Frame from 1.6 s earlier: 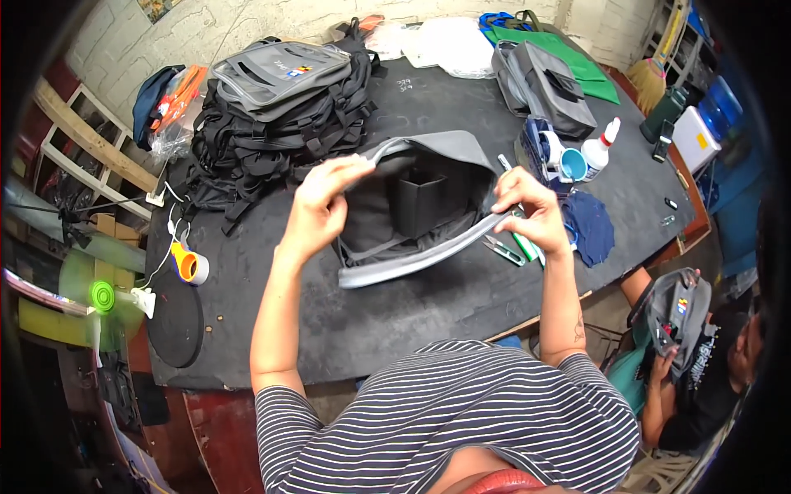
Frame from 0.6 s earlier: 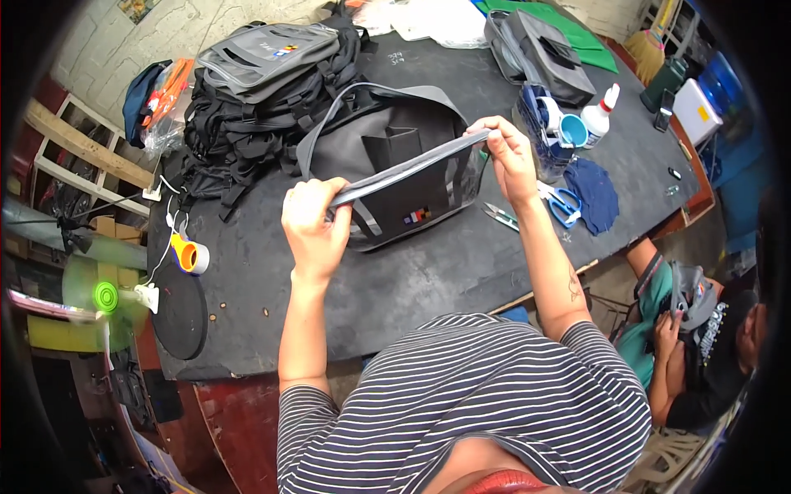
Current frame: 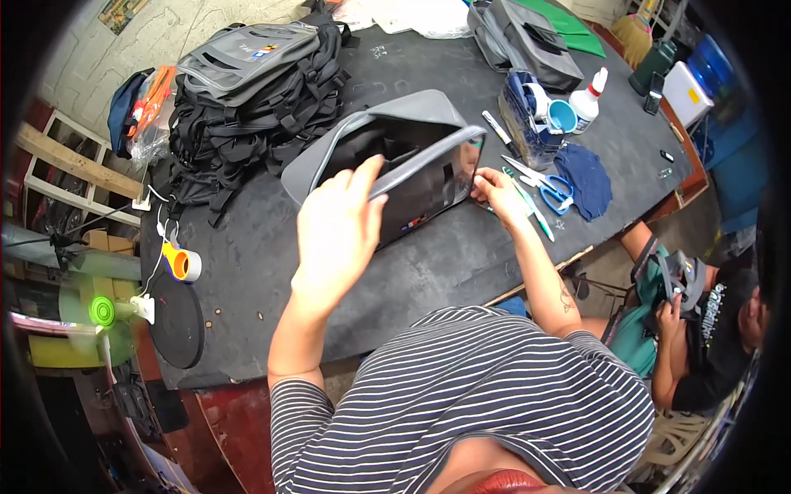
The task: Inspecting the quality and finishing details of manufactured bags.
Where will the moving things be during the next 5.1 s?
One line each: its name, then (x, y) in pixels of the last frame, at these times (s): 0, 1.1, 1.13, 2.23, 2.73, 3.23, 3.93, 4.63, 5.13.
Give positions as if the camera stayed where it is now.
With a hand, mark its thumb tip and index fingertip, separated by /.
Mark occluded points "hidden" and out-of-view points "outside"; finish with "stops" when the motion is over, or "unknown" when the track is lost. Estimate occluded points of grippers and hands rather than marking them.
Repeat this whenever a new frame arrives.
gray zippered bag with back strap: (395, 167) (327, 172) (330, 170) (373, 188) (388, 170) (358, 167) (394, 157) (389, 127) (377, 131)
left hand: (376, 196)/(377, 160) (458, 156)/(450, 148) (461, 157)/(453, 148) (408, 112)/(390, 115) (386, 124)/(371, 129) (285, 190)/(289, 197) (315, 211)/(318, 215) (322, 173)/(292, 133) (320, 158)/(292, 118)
right hand: (474, 178)/(469, 174) (461, 144)/(449, 145) (466, 146)/(454, 143) (444, 167)/(444, 157) (444, 115)/(447, 99) (414, 146)/(409, 127) (331, 166)/(331, 153) (472, 127)/(480, 87) (451, 111)/(457, 81)

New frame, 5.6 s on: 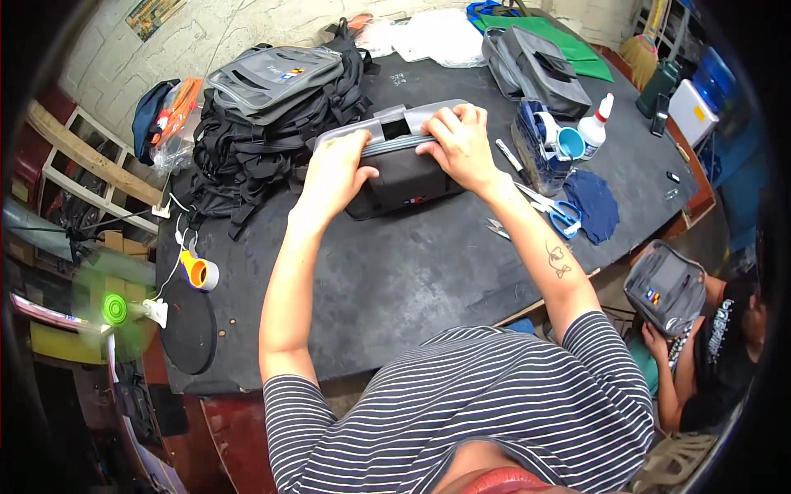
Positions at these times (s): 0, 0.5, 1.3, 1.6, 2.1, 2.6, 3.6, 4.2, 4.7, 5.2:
gray zippered bag with back strap: (395, 163) (401, 164) (398, 154) (401, 153) (398, 152) (396, 151) (387, 149) stops
green lighter: (522, 218) (522, 218) (522, 218) (522, 218) (522, 218) (530, 206) (512, 120) stops
left hand: (370, 168)/(365, 146) (373, 168)/(359, 132) (354, 211)/(343, 210) (352, 214)/(338, 202) (334, 215)/(316, 209) (438, 141)/(438, 108) (475, 78)/(479, 97) (473, 81)/(479, 103) (471, 78)/(479, 99) (472, 79)/(479, 96)
right hand: (420, 150)/(426, 131) (429, 142)/(436, 117) (466, 173)/(475, 169) (470, 179)/(479, 171) (502, 225)/(510, 219) (513, 223)/(521, 211) (469, 148)/(479, 142) (468, 141)/(479, 139) (469, 144)/(478, 141) (467, 149)/(477, 144)

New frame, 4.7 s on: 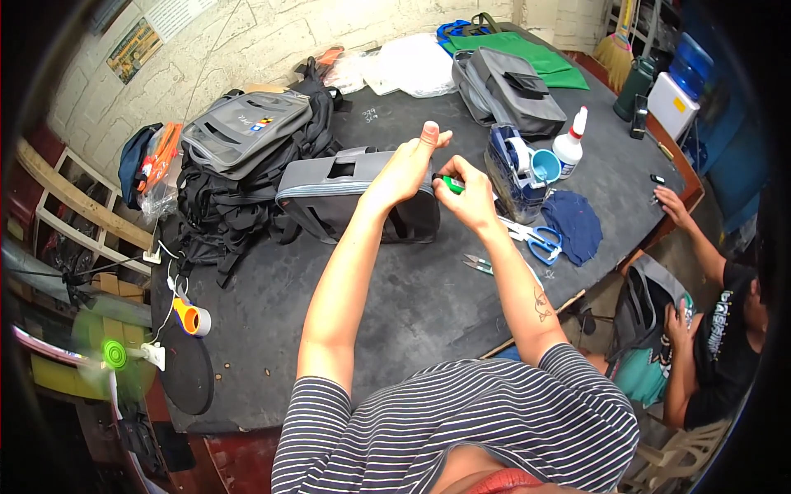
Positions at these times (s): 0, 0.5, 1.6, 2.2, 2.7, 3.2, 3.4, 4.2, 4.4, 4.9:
green-handled thread snips: (480, 264) (480, 264) (469, 189) (449, 179) (451, 181) (457, 191) (456, 192) (448, 190) (447, 190) (461, 175)
left hand: (429, 122)/(444, 137) (430, 123)/(444, 134) (412, 198)/(414, 188) unknown
right hand: (436, 185)/(446, 180) (434, 191)/(445, 184) (454, 195)/(458, 173) (441, 188)/(442, 172) (444, 188)/(445, 172) (447, 199)/(446, 182) (446, 203)/(444, 184) (439, 202)/(438, 182) (440, 200)/(440, 182) (454, 184)/(459, 162)

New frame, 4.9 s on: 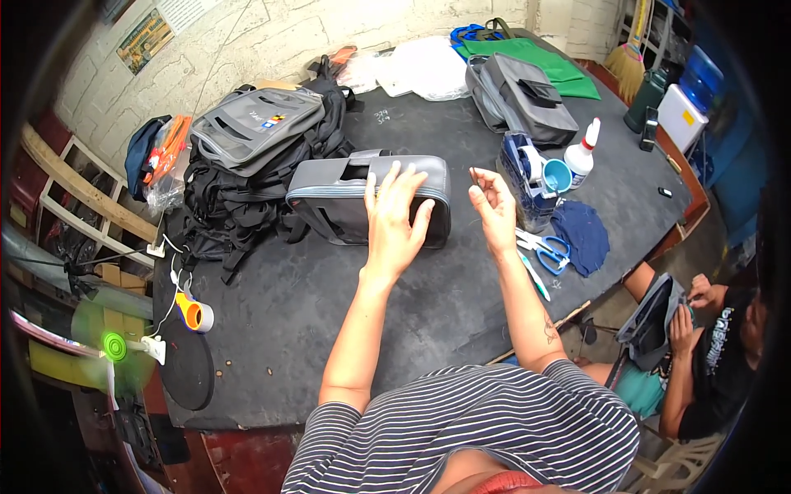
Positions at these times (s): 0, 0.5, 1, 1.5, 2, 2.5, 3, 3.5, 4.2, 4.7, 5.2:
green lighter: hidden hidden hidden hidden hidden hidden (498, 239) (496, 234) (500, 238) (503, 241) (482, 195)
green-handled thread snips: (481, 184) (473, 184) (472, 189) (468, 187) (467, 188) (484, 186) (466, 266) (474, 274) stops
left hand: (427, 201)/(423, 179) (404, 194)/(395, 166) (426, 207)/(426, 180) (426, 208)/(426, 180) (426, 208)/(427, 181) (422, 205)/(419, 175) outside (478, 375)/(505, 362) (429, 300)/(423, 287) unknown
right hand: (468, 191)/(474, 169) (462, 190)/(467, 178) (460, 190)/(467, 178) (458, 189)/(465, 178) (456, 189)/(463, 177) (467, 181)/(476, 172) (469, 267)/(480, 251) (495, 239)/(503, 226) (486, 239)/(498, 228) (498, 251)/(507, 235) (467, 192)/(467, 188)

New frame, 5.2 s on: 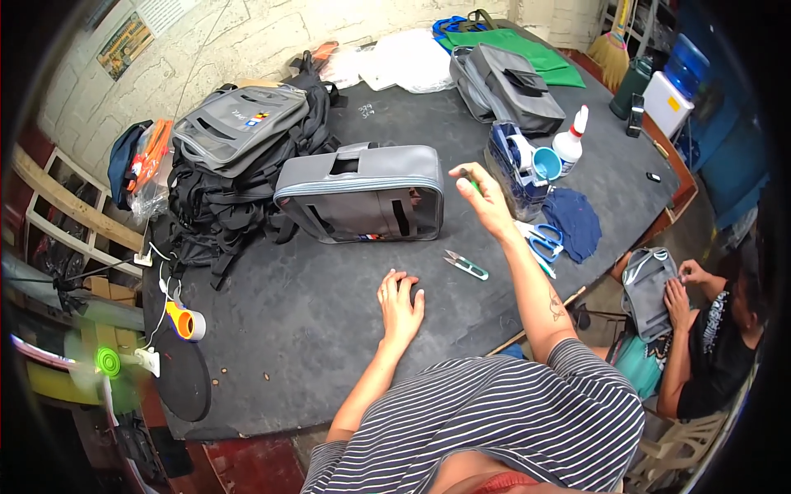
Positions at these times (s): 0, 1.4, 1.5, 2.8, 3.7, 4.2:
green-handled thread snips: (467, 266) (467, 266) (467, 266) (467, 266) (474, 218) (399, 167)
left hand: (419, 293)/(414, 281) (414, 110)/(410, 98) (401, 110)/(397, 100) (357, 168)/(355, 166) (349, 157)/(354, 150) (358, 163)/(356, 161)
right hand: (458, 182)/(457, 179) (467, 168)/(476, 172) (472, 175)/(481, 180) (485, 256)/(490, 244) (484, 221)/(484, 217) (402, 174)/(412, 163)

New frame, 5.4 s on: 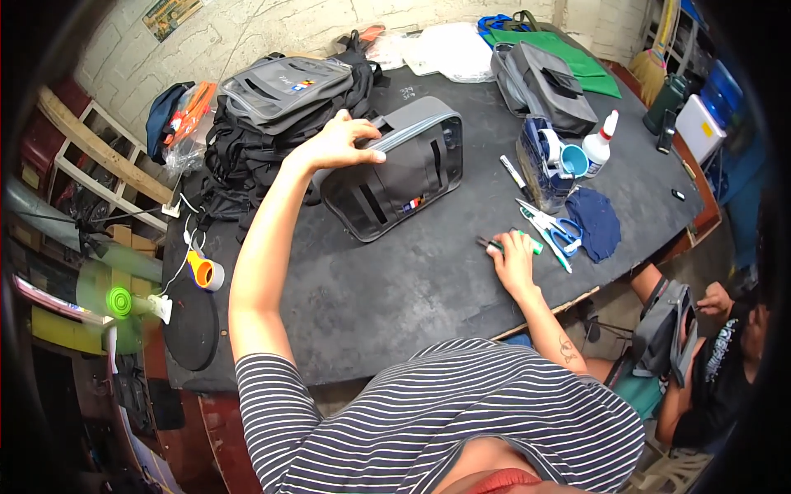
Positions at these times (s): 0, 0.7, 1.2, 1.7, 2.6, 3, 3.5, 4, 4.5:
gray zippered bag with back strap: (393, 170) (413, 183) (423, 170) (416, 177) (400, 187) (403, 205) (418, 215) stops
left hand: (383, 159)/(377, 143) (387, 117)/(380, 111) (368, 112)/(364, 103) (395, 161)/(404, 165) (411, 190)/(425, 183) (377, 154)/(410, 155) (393, 209)/(402, 197) (394, 230)/(400, 221) (399, 227)/(419, 220)
right hand: (491, 249)/(498, 237) (502, 249)/(507, 239) (493, 247)/(498, 236) (452, 256)/(471, 217) (435, 239)/(439, 223) (427, 235)/(438, 190) (466, 186)/(479, 160) (508, 246)/(510, 242) (428, 246)/(416, 221)

